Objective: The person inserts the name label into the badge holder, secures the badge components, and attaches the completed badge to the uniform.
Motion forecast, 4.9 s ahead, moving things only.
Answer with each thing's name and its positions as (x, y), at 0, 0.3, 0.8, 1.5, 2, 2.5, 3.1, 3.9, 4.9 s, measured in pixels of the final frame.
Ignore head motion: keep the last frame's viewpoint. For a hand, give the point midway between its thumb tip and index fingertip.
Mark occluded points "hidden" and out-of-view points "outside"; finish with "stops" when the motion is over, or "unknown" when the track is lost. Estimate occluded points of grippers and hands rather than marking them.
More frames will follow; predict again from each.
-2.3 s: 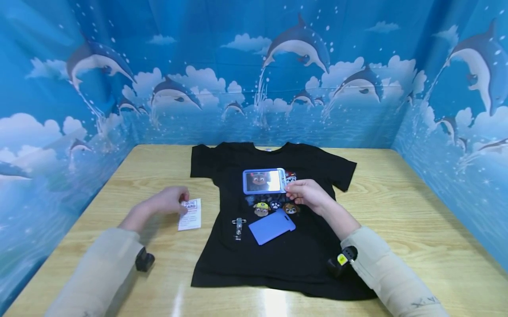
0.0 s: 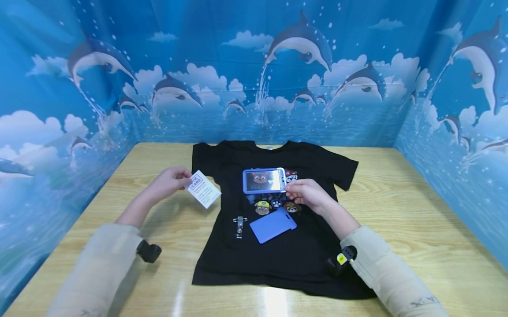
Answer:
white printed name card: (203, 189) (207, 188) (209, 186) (213, 183) (214, 184) (224, 182) (236, 183) (245, 184) (256, 186)
left hand: (190, 181) (194, 178) (197, 175) (200, 174) (207, 170) (217, 167) (236, 165) (248, 165) (260, 169)

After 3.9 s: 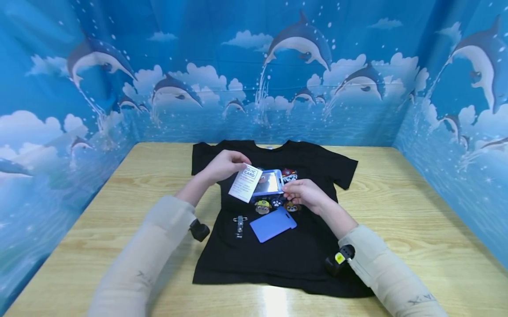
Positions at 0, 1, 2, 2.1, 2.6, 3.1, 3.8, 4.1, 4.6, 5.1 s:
white printed name card: (245, 183) (256, 186) (259, 190) (259, 190) (261, 187) stops
left hand: (248, 164) (260, 169) (262, 168) (260, 166) (241, 174) (246, 190) (245, 187) stops

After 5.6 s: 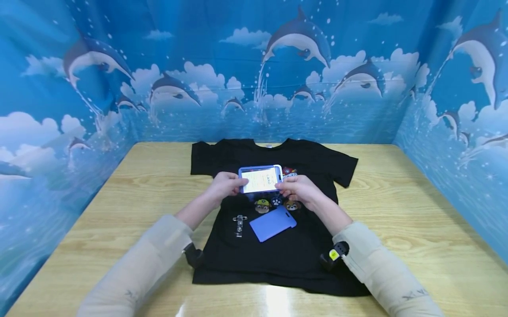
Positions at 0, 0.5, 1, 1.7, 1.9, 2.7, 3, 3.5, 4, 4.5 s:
left hand: (244, 184) (245, 181) (244, 180) (243, 178) (243, 178) (234, 178) stops
right hand: (275, 187) (275, 186) (275, 185) (278, 184) (278, 184) (288, 186) (288, 187) (285, 193) (283, 201) (281, 207)

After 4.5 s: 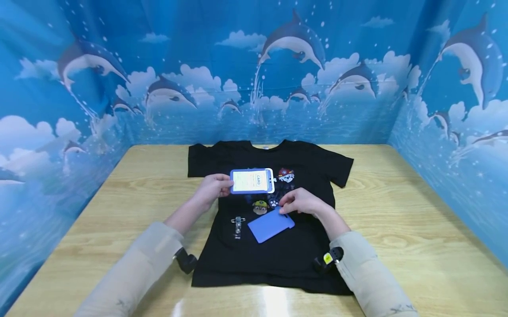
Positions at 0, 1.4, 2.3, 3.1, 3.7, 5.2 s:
solid blue badge back cover: (271, 225) (272, 224) (281, 213) (290, 197) (289, 183) (283, 186)
right hand: (278, 208) (282, 211) (292, 199) (303, 186) (304, 175) (296, 177)

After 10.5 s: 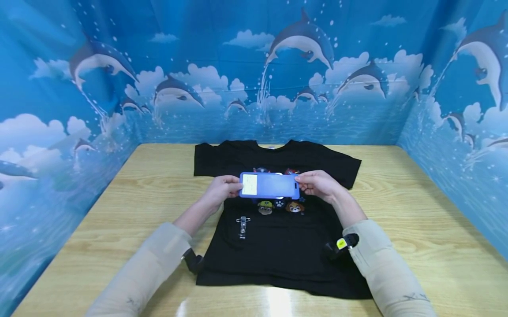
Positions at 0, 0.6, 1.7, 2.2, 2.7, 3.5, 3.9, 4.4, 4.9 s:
right hand: (295, 180) (296, 180) (294, 180) (293, 180) (291, 180) (290, 180) (289, 180) (288, 185) (288, 189)

